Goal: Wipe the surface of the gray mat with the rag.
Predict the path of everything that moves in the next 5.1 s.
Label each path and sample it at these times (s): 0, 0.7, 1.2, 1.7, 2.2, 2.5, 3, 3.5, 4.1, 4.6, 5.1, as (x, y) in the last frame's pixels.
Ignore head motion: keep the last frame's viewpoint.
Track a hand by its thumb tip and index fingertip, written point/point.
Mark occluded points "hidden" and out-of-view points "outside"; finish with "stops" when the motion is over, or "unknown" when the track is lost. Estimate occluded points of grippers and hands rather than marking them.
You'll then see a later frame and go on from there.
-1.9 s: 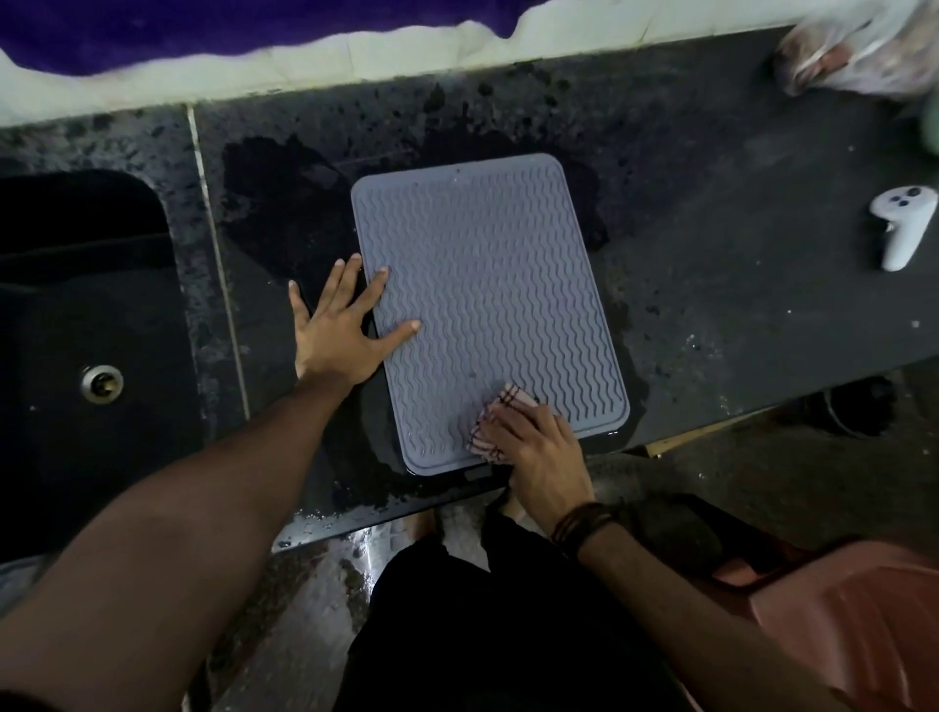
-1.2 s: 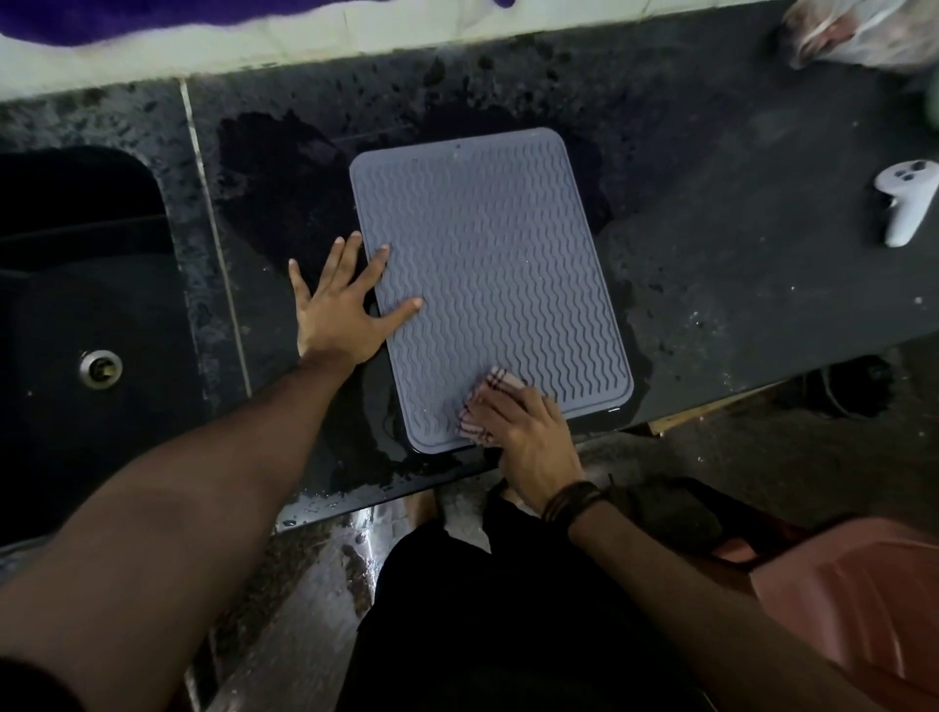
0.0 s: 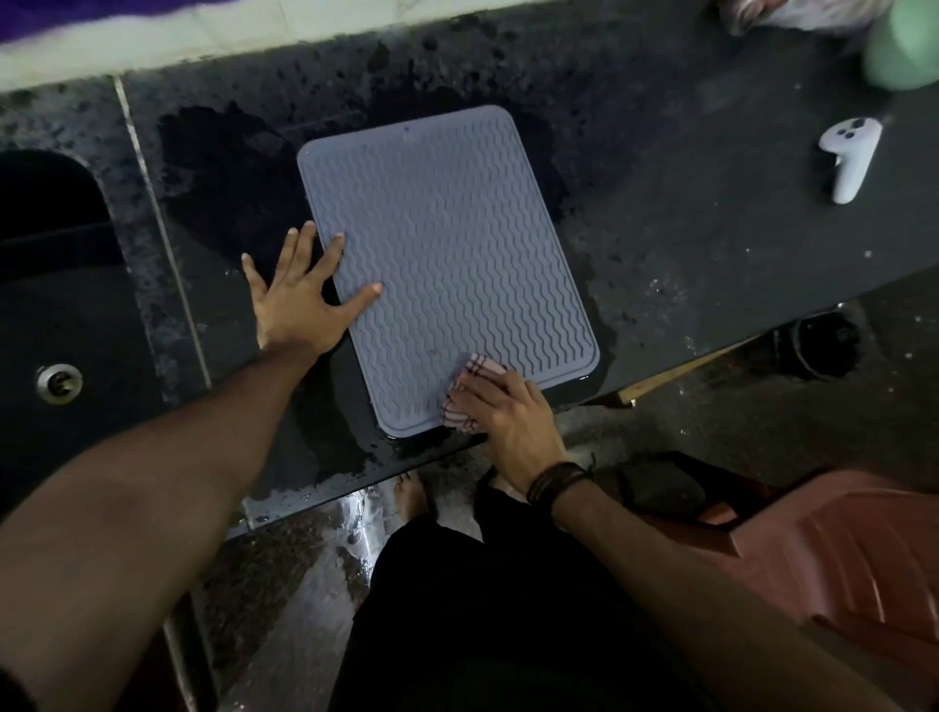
red and white checkered rag: (472, 392) (482, 367) (420, 245) (370, 176) (401, 147) (352, 143) (467, 121) (407, 141) (365, 158) (431, 142) (363, 164)
right hand: (494, 424)/(459, 395) (509, 401)/(472, 362) (432, 264)/(413, 225) (390, 190)/(369, 155) (416, 149)/(401, 134) (373, 147)/(357, 125) (479, 138)/(478, 118) (430, 150)/(413, 126) (377, 172)/(369, 145) (448, 160)/(438, 133) (384, 189)/(375, 133)

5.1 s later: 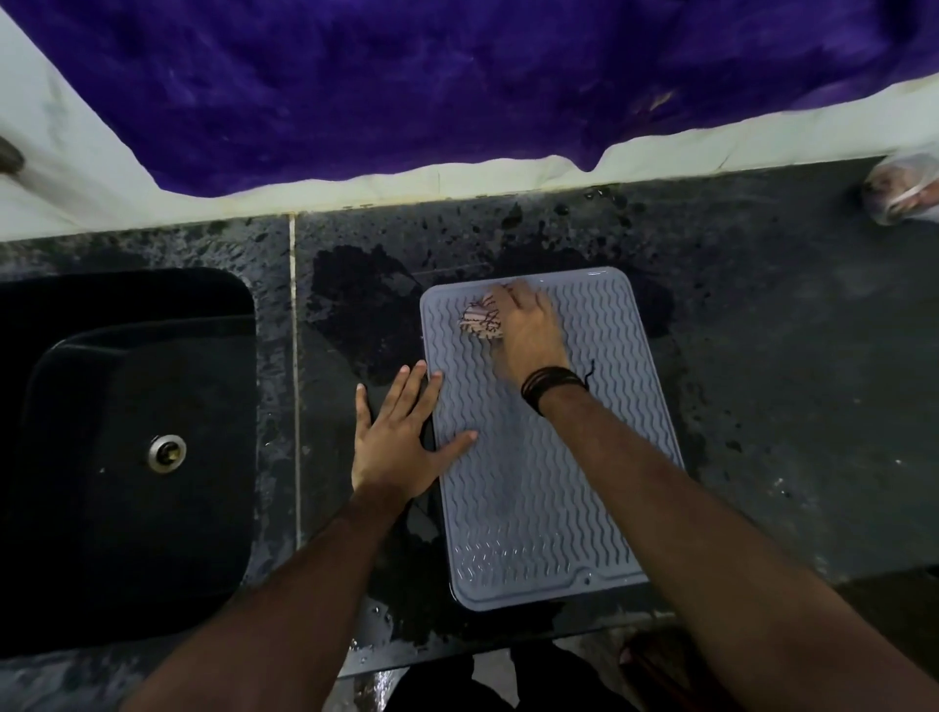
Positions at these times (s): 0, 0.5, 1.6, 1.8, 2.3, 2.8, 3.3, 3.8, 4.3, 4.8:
red and white checkered rag: (484, 316) (456, 322) (497, 576) (479, 556) (561, 537) (603, 604) (595, 515) (505, 520) (492, 529) (506, 591)
left hand: (468, 431)/(433, 367) (467, 431)/(434, 371) (448, 415)/(432, 373) (448, 415)/(432, 374) (465, 424)/(459, 377) (511, 420)/(490, 381) (509, 419)/(486, 387) (509, 428)/(489, 386) (494, 424)/(493, 390) (485, 425)/(491, 394)
right hand: (499, 341)/(501, 290) (481, 339)/(465, 304) (527, 621)/(502, 563) (509, 587)/(486, 536) (584, 561)/(563, 523) (638, 628)/(600, 588) (626, 541)/(595, 498) (530, 550)/(510, 502) (520, 555)/(501, 508) (538, 627)/(507, 568)

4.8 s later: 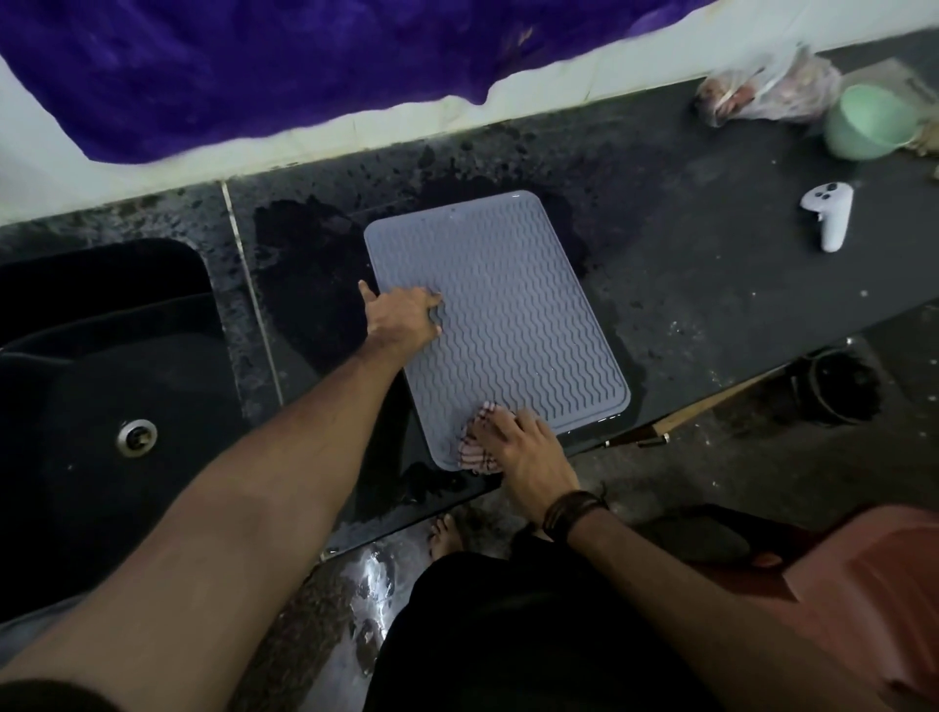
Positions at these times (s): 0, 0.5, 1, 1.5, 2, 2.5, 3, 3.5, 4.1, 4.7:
red and white checkered rag: (481, 440) (518, 394) (520, 372) (562, 375) (604, 400) (621, 395) (586, 375) (526, 336) (568, 305) (624, 392)
left hand: (438, 325)/(437, 302) (473, 338)/(433, 292) (493, 351)/(430, 293) (501, 353)/(428, 292) (511, 358)/(430, 293) (513, 356)/(430, 293) (514, 351)/(444, 291) (504, 350)/(444, 291) (517, 347)/(446, 291) (516, 345)/(446, 289)
right hand: (512, 459)/(478, 423) (543, 415)/(514, 376) (541, 388)/(517, 355) (588, 396)/(563, 367) (636, 419)/(602, 392) (655, 422)/(622, 388) (617, 403)/(583, 368) (554, 352)/(528, 319) (597, 329)/(573, 298) (657, 418)/(621, 384)

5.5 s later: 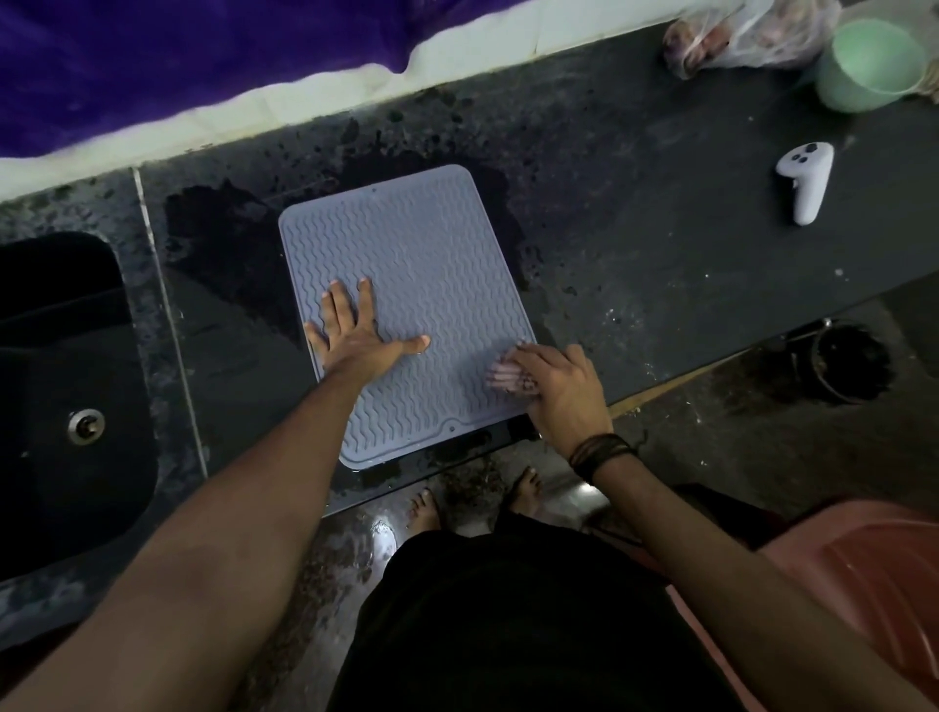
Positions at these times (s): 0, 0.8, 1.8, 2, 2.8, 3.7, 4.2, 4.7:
red and white checkered rag: (512, 371) (494, 346) (529, 381) (533, 381) (467, 369) (420, 365) (421, 417) (348, 420)
left hand: (432, 340)/(361, 281) (432, 340)/(360, 281) (433, 340)/(363, 280) (432, 341)/(361, 281) (424, 330)/(364, 281) (336, 339)/(312, 298) stops
right hand: (544, 401)/(515, 360) (517, 372)/(499, 338) (564, 409)/(530, 371) (567, 405)/(535, 373) (493, 395)/(467, 361) (447, 387)/(421, 356) (457, 446)/(417, 409) (367, 446)/(349, 412)

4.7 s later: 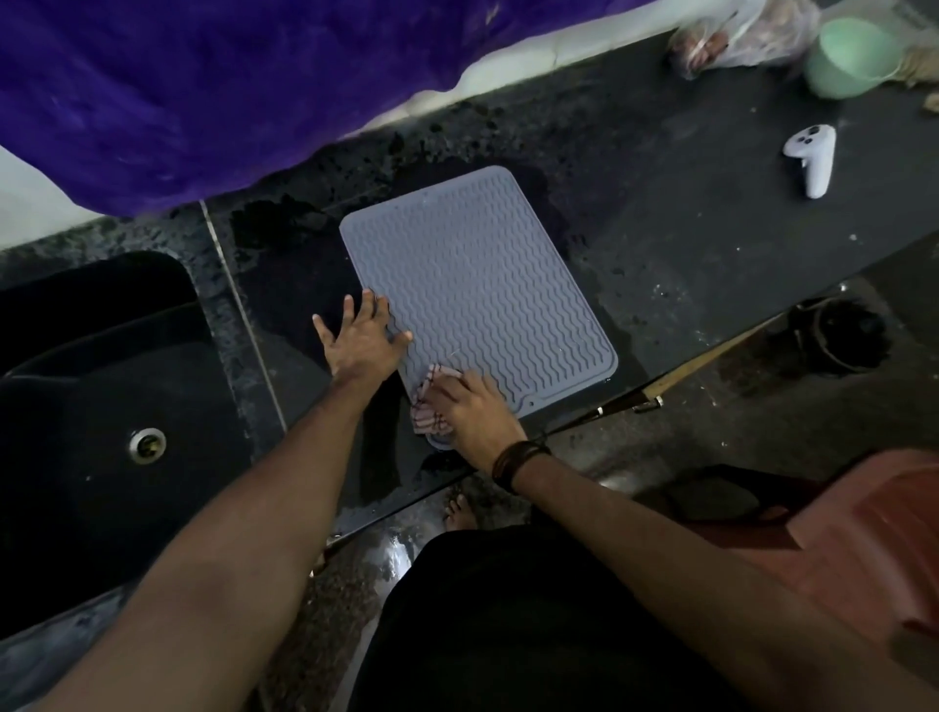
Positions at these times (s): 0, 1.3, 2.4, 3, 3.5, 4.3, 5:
red and white checkered rag: (434, 402) (439, 312) (485, 300) (483, 322) (461, 311) (463, 277) (507, 309)
left hand: (406, 330)/(379, 296) (430, 335)/(380, 295) (452, 335)/(400, 271) (451, 336)/(400, 271) (447, 336)/(401, 270) (456, 334)/(402, 271) (468, 336)/(416, 261)
right hand: (456, 425)/(434, 396) (464, 320)/(439, 295) (499, 308)/(473, 290) (506, 335)/(479, 316) (488, 317)/(462, 293) (488, 283)/(464, 260) (531, 319)/(500, 301)

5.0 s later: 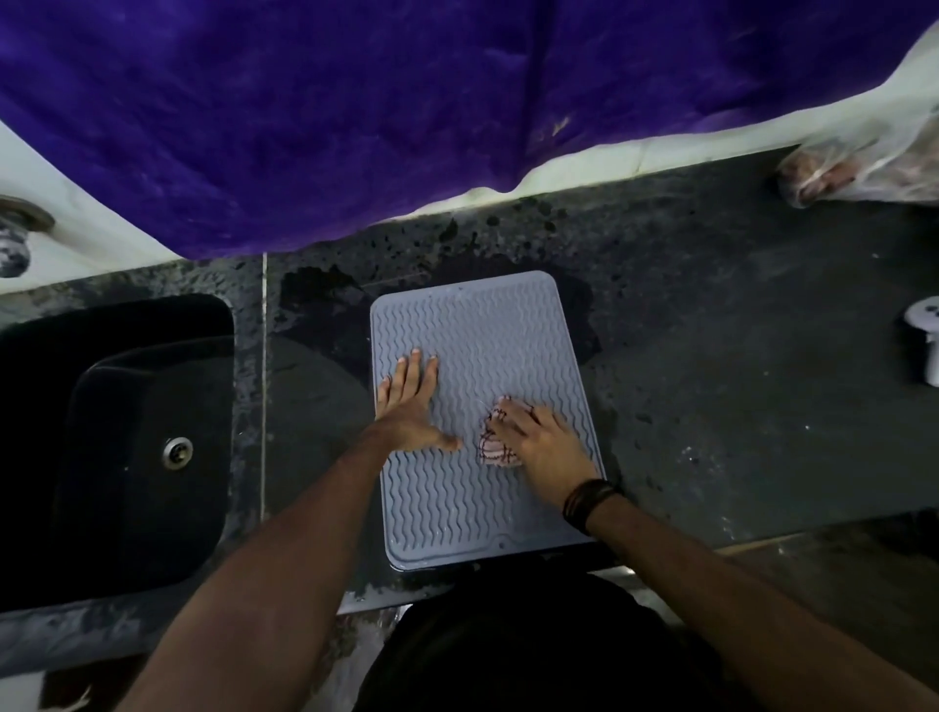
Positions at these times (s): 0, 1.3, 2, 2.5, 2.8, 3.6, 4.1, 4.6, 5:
red and white checkered rag: (502, 435) (426, 317) (395, 315) (470, 333) (463, 304) (508, 351) (529, 460) (543, 518) (494, 470)
left hand: (461, 447)/(431, 355) (452, 396)/(434, 349) (454, 398)/(433, 353) (453, 399)/(431, 352) (454, 398)/(434, 354) (471, 419)/(430, 353) stops
right hand: (524, 453)/(497, 424) (443, 313)/(431, 303) (410, 308)/(399, 302) (485, 349)/(475, 319) (486, 312)/(472, 285) (519, 372)/(512, 342) (547, 480)/(535, 447) (566, 559)/(542, 508) (504, 490)/(495, 454)

